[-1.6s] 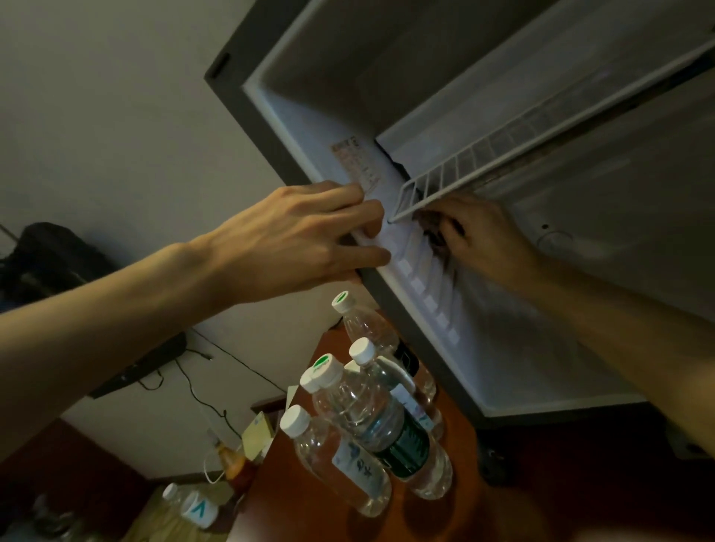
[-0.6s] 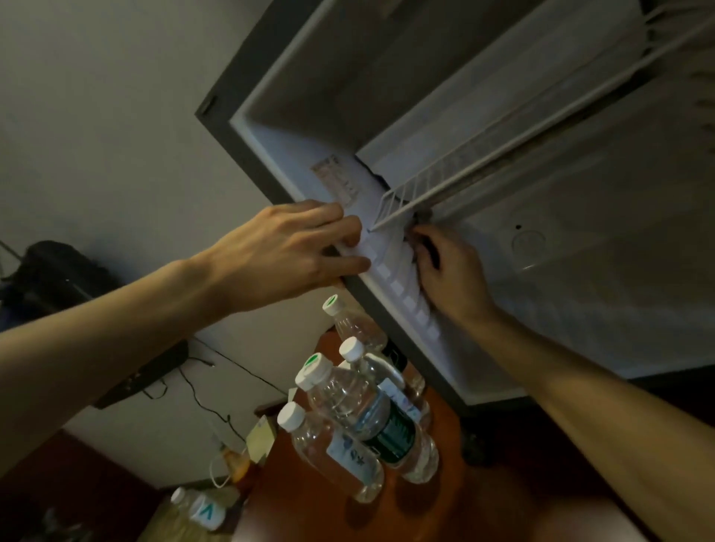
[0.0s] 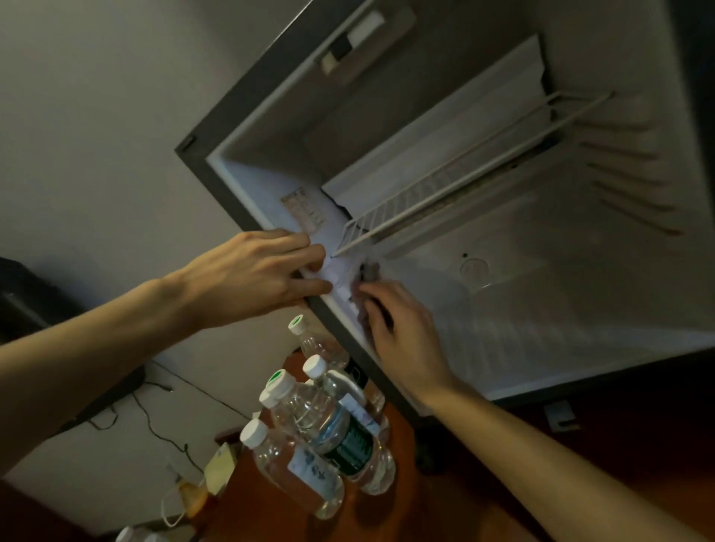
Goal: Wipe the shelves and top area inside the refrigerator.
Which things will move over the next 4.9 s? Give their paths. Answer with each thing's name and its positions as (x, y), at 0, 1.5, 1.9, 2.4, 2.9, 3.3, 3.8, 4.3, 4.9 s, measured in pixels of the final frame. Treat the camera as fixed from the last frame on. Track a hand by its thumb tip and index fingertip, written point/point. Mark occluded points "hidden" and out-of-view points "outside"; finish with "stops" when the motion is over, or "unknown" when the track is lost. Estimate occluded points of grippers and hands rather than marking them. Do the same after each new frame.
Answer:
small grey cleaning cloth: (368, 288) (348, 283) (371, 268) (363, 300) (411, 290) (405, 336) (411, 299) (388, 336) (391, 295)
right hand: (371, 305)/(359, 287) (354, 303)/(340, 277) (375, 268)/(365, 252) (370, 322)/(359, 296) (411, 295)/(405, 284) (410, 345)/(396, 329) (412, 303)/(404, 293) (396, 348)/(382, 323) (395, 305)/(381, 293)

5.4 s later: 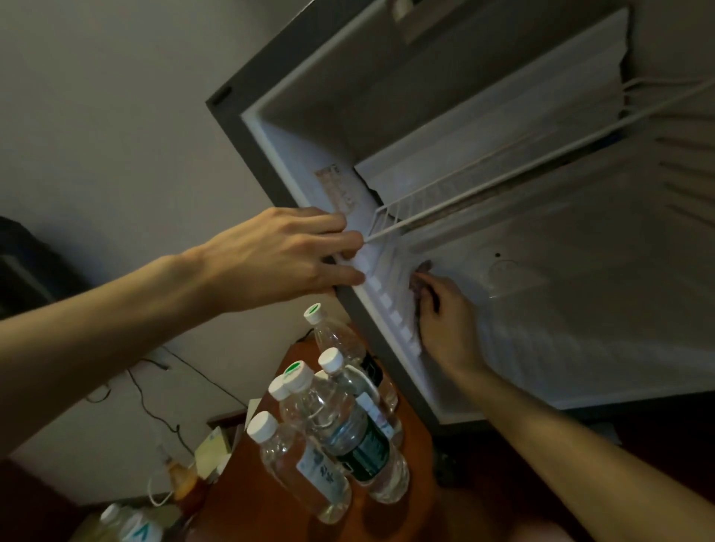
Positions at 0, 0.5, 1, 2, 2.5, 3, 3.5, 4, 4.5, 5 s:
small grey cleaning cloth: (422, 283) (424, 307) (357, 231) (317, 162) (304, 145) (328, 133) (309, 162) (339, 127) (316, 141) (331, 142)
left hand: (323, 277)/(359, 265) (322, 282)/(362, 264) (243, 212)/(287, 165) (241, 168)/(279, 149) (243, 167)/(280, 150) (253, 162)/(280, 150) (252, 165)/(280, 156) (261, 156)/(284, 147) (253, 166)/(285, 152) (255, 175)/(282, 152)
right hand: (425, 290)/(413, 279) (429, 318)/(414, 302) (355, 244)/(344, 219) (325, 167)/(310, 150) (311, 162)/(298, 148) (331, 151)/(317, 141) (306, 178)/(292, 173) (339, 146)/(330, 136) (321, 156)/(306, 143) (324, 154)/(314, 145)

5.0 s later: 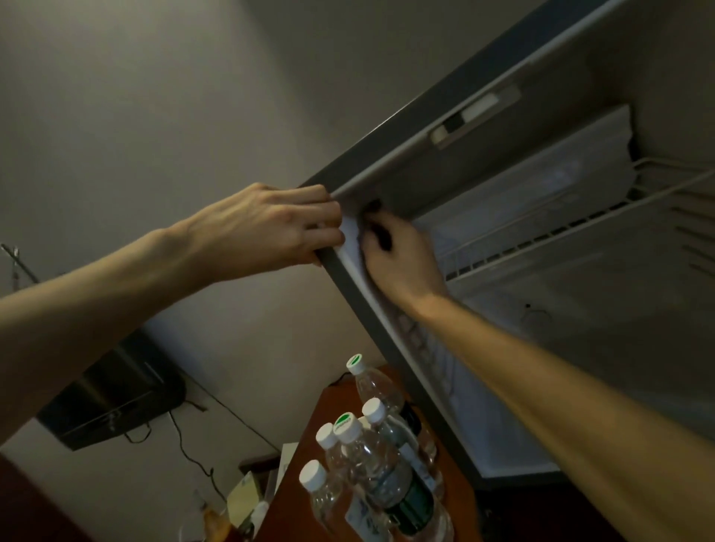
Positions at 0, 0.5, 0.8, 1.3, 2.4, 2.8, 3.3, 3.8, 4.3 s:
small grey cleaning cloth: (373, 221) (371, 231) (381, 237) (382, 234) (366, 211) (357, 236) (358, 218) (367, 212) (368, 250)
left hand: (315, 257)/(336, 237) (331, 273)/(343, 242) (335, 274)/(345, 240) stops
right hand: (367, 232)/(358, 224) (378, 246)/(366, 223) (378, 245)/(368, 237) (383, 240)/(375, 233) (367, 226)/(355, 229) (353, 255)/(341, 252) (355, 231)/(343, 228) (367, 228)/(357, 221) (368, 271)/(358, 263)

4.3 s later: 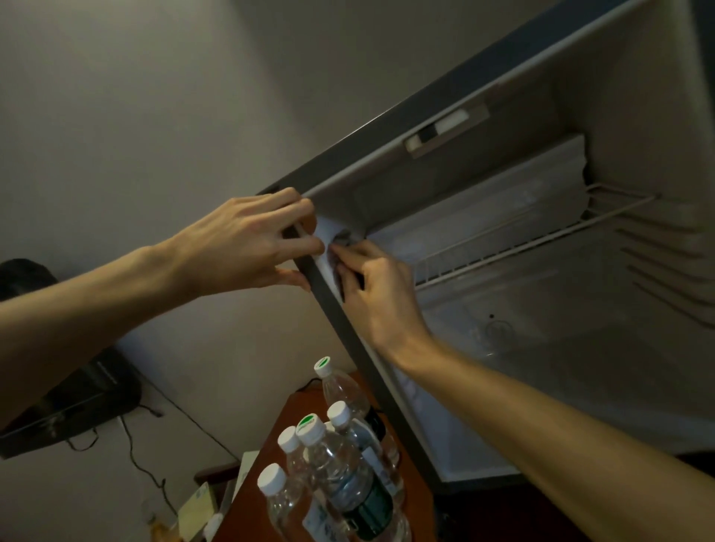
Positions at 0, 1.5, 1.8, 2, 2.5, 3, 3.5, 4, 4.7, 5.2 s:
small grey cleaning cloth: (342, 250) (359, 251) (351, 295) (373, 321) (591, 390) (611, 397) (619, 408) (622, 324) (629, 333) (619, 327)
left hand: (310, 274)/(317, 242) (305, 281)/(315, 244) (319, 284)/(336, 251) (340, 289)/(340, 262) (541, 444)/(534, 419) (582, 426)/(577, 416) (580, 425)/(571, 413) (580, 421)/(567, 409) (577, 427)/(568, 416) (577, 432)/(565, 421)
right hand: (340, 271)/(331, 263) (359, 260)/(349, 261) (350, 283)/(335, 292) (364, 285)/(341, 274) (585, 382)/(571, 377) (632, 434)/(596, 387) (632, 427)/(606, 400) (636, 364)/(615, 341) (652, 366)/(621, 348) (652, 363)/(621, 343)

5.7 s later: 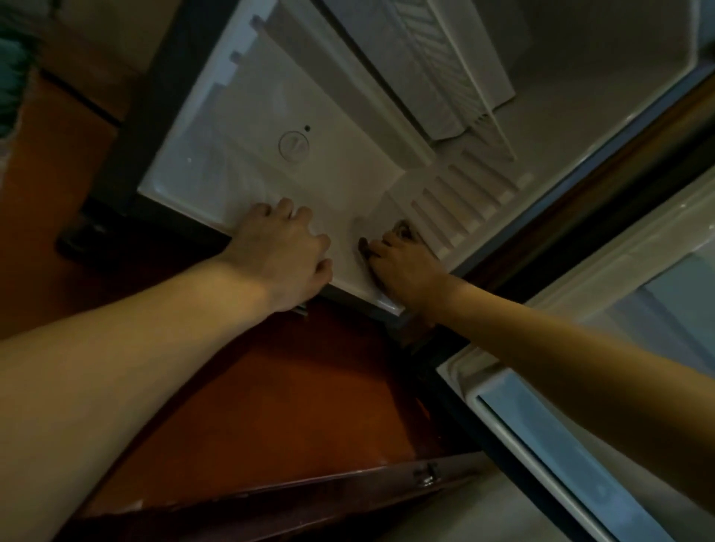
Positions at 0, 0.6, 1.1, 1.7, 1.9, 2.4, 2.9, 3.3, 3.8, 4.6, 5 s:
small grey cleaning cloth: (387, 237) (396, 251) (378, 221) (394, 243) (374, 217) (406, 260) (396, 187) (432, 236) (393, 189) (402, 195) (433, 231)
left hand: (336, 255)/(317, 245) (337, 259)/(320, 243) (336, 254)/(318, 241) (339, 261)/(319, 251) (337, 255)/(320, 242) (346, 257)/(326, 250) (346, 256)/(326, 248) (342, 259)/(322, 256) (347, 256)/(323, 252) (351, 268)/(338, 258) (344, 271)/(332, 263)
right hand: (391, 282)/(380, 256) (392, 283)/(379, 257) (372, 247)/(360, 223) (395, 278)/(384, 257) (374, 249)/(361, 227) (406, 289)/(384, 270) (395, 209)/(384, 196) (436, 266)/(418, 248) (391, 207)/(375, 194) (402, 216)/(382, 201) (439, 260)/(417, 244)

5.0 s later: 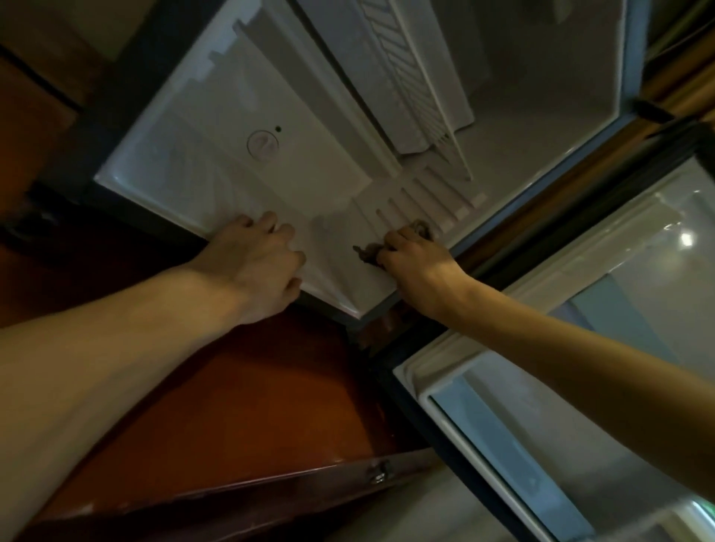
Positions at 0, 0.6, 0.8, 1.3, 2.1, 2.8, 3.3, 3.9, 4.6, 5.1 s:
small grey cleaning cloth: (395, 239) (394, 207) (412, 230) (375, 179) (380, 183) (410, 215) (392, 194) (405, 183) (437, 204) (408, 168)
left hand: (309, 273)/(297, 265) (314, 274)/(304, 261) (307, 274)/(295, 261) (310, 272)/(301, 251) (306, 271)/(301, 251) (303, 274)/(300, 254) (304, 273)/(300, 253) (300, 272)/(295, 252) (305, 275)/(304, 252) (307, 273)/(306, 247)
right hand: (400, 267)/(380, 251) (393, 228)/(379, 211) (415, 255)/(396, 235) (377, 201)/(367, 192) (383, 202)/(371, 190) (415, 247)/(399, 226) (389, 212)/(379, 202) (403, 198)/(399, 190) (444, 228)/(428, 214) (404, 196)/(401, 190)

